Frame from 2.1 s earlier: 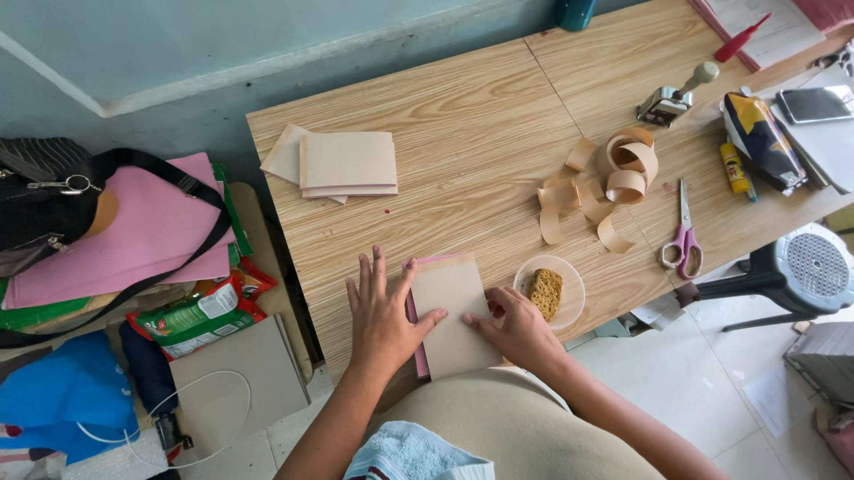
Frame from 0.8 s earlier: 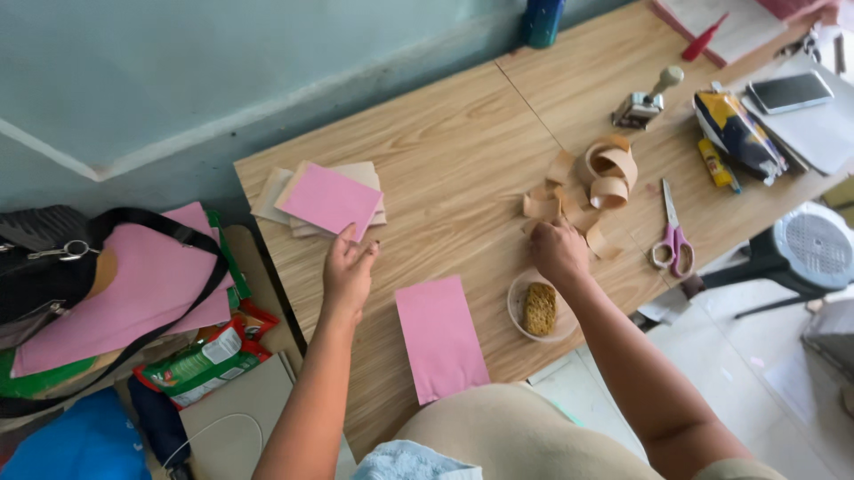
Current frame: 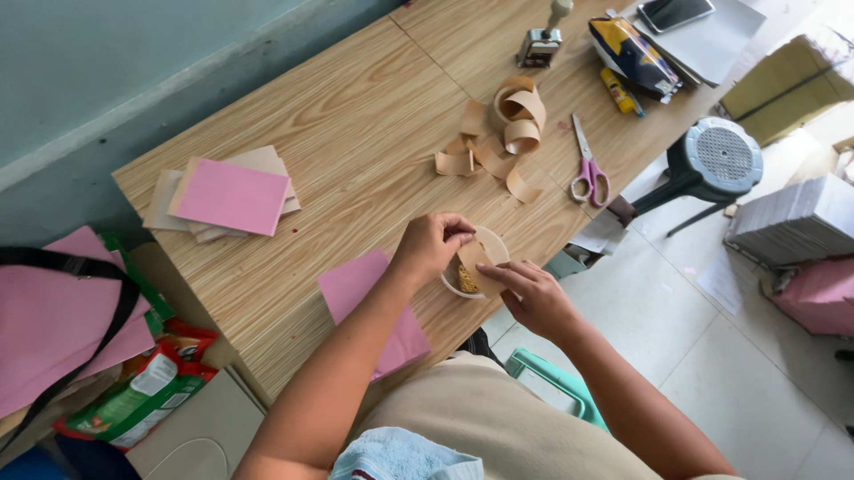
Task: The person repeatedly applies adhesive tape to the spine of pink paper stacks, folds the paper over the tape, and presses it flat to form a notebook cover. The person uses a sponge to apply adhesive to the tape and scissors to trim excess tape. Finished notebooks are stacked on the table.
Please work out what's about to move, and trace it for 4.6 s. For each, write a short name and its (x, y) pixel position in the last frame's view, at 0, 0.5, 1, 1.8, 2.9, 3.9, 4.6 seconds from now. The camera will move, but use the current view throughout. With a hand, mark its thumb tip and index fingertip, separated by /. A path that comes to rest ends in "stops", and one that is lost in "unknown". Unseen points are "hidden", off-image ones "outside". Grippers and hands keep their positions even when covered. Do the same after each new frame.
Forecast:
strip of brown paper tape: (478, 264) (477, 271) (485, 298) (505, 244) (510, 266) (394, 382) (389, 375)
left hand: (472, 238)/(475, 232) (445, 256)/(445, 237) (440, 253)/(442, 244) (499, 260)/(487, 259) (488, 282)/(482, 282) (374, 395)/(361, 395) (363, 383)/(355, 386)
right hand: (498, 289)/(480, 269) (477, 288)/(473, 277) (477, 308)/(480, 294) (511, 238)/(504, 241) (511, 283)/(493, 254) (425, 361)/(434, 352) (420, 351)/(430, 355)

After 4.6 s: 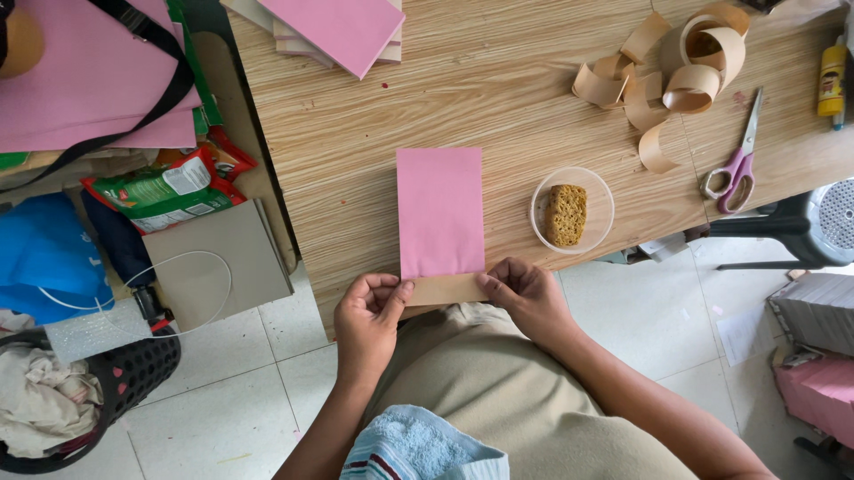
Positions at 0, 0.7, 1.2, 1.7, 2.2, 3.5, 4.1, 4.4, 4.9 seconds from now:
pink notebook with cardboard back: (440, 213) (440, 213) (440, 213) (440, 213) (437, 217) (445, 237) (449, 240) (445, 236) (446, 232)
strip of brown paper tape: (444, 289) (444, 285) (443, 285) (443, 286) (442, 284) (458, 310) hidden hidden hidden
left hand: (409, 283)/(398, 282) (407, 278)/(397, 282) (407, 276)/(400, 280) (408, 275)/(399, 280) (419, 264)/(390, 266) (441, 307)/(444, 307) (430, 179)/(424, 167) (428, 172)/(429, 155) (417, 176)/(434, 157)
right hand: (478, 278)/(486, 287) (481, 274)/(487, 285) (480, 273)/(487, 285) (477, 276)/(486, 285) (470, 269)/(484, 262) (480, 303)/(468, 294) (459, 178)/(458, 159) (450, 169)/(441, 153) (457, 175)/(447, 159)

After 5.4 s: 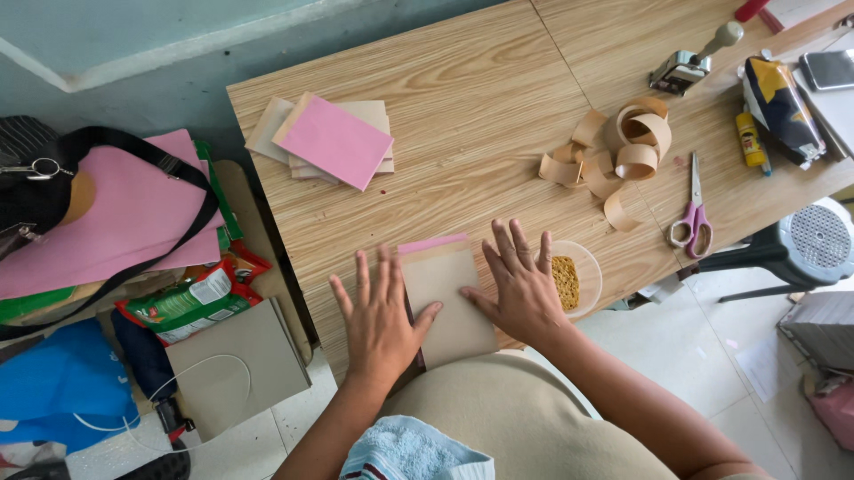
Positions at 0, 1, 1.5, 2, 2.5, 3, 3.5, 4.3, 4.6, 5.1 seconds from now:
pink notebook with cardboard back: (448, 307) (448, 305) (457, 269) (429, 234) (345, 137) stops
strip of brown paper tape: (618, 213) (618, 213) (618, 213) (618, 213) (617, 217) (601, 215) (591, 295) (576, 290) (582, 286) (573, 291)
left hand: (440, 301)/(396, 255) (435, 309)/(409, 258) (422, 264)/(395, 230) (417, 259)/(391, 230) (366, 154)/(304, 139) (489, 281)/(466, 259) (607, 300)/(596, 284) (600, 318)/(585, 266) (614, 326)/(590, 257) (606, 326)/(594, 264)
right hand: (462, 291)/(484, 243) (475, 315)/(486, 302) (472, 312)/(474, 276) (454, 313)/(433, 292) (610, 225)/(627, 200) (619, 237)/(621, 234) (640, 314)/(643, 280) (623, 310)/(606, 295) (630, 298)/(617, 279) (603, 296)/(592, 283)

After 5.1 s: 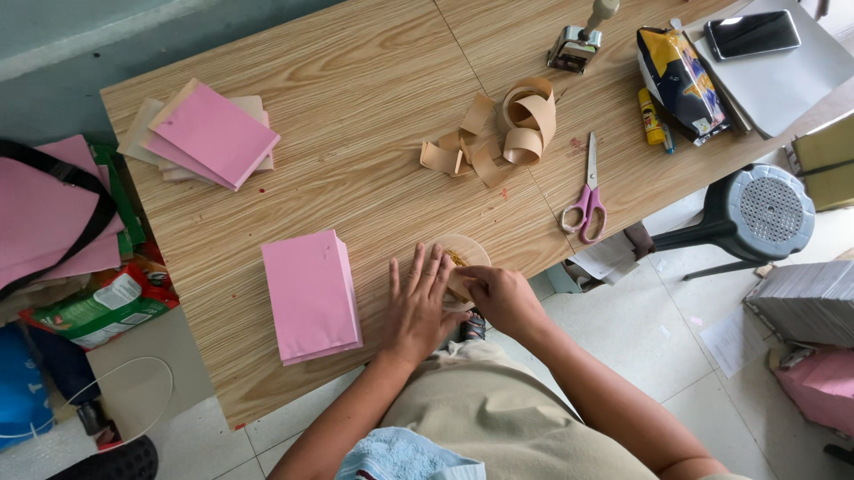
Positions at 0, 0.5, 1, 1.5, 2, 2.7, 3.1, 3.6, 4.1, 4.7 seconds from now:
strip of brown paper tape: (458, 281) (474, 279) (488, 270) (501, 292) (482, 258) (487, 293) (490, 310) (424, 324) (299, 384) (283, 371)
left hand: (468, 317)/(449, 255) (460, 291)/(474, 259) (480, 289)/(481, 258) (504, 313)/(503, 265) (476, 269)/(468, 264) (475, 299)/(485, 264) (472, 293)/(486, 286) (413, 317)/(412, 308) (292, 383)/(292, 386) (275, 365)/(268, 366)
right hand: (465, 287)/(459, 274) (483, 294)/(477, 276) (495, 295)/(493, 284) (514, 314)/(510, 310) (486, 285)/(502, 277) (489, 300)/(495, 288) (489, 324)/(494, 305) (458, 328)/(464, 316) (358, 363)/(366, 345) (355, 351)/(364, 332)

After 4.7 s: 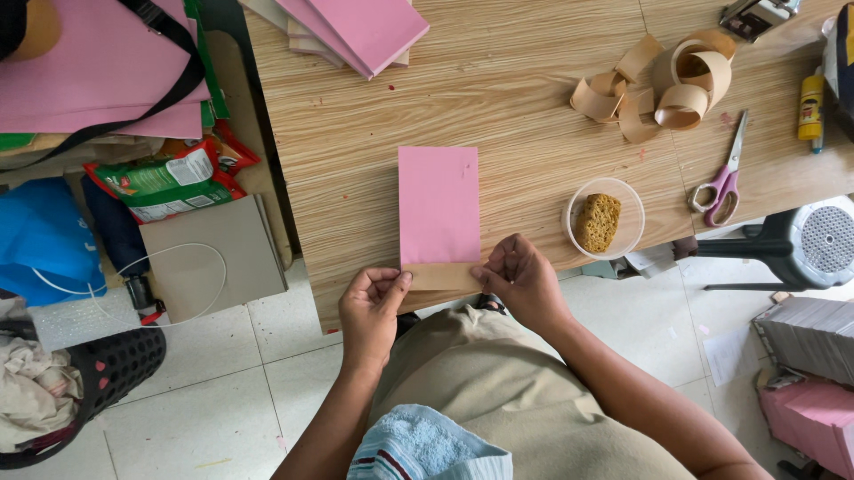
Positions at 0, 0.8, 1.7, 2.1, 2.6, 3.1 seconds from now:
pink notebook with cardboard back: (439, 208) (439, 208) (437, 211) (440, 213) (443, 237) (473, 283)
strip of brown paper tape: (442, 277) (440, 275) (445, 271) (441, 271) (449, 296) (481, 266)
left hand: (409, 272)/(398, 271) (406, 271)/(397, 274) (439, 262)/(396, 256) (396, 260)/(390, 251) (425, 302)/(430, 282) (458, 273)/(467, 254)
right hand: (478, 277)/(492, 259) (475, 270)/(489, 254) (464, 256)/(481, 239) (475, 256)/(478, 243) (483, 294)/(483, 266) (524, 271)/(498, 240)

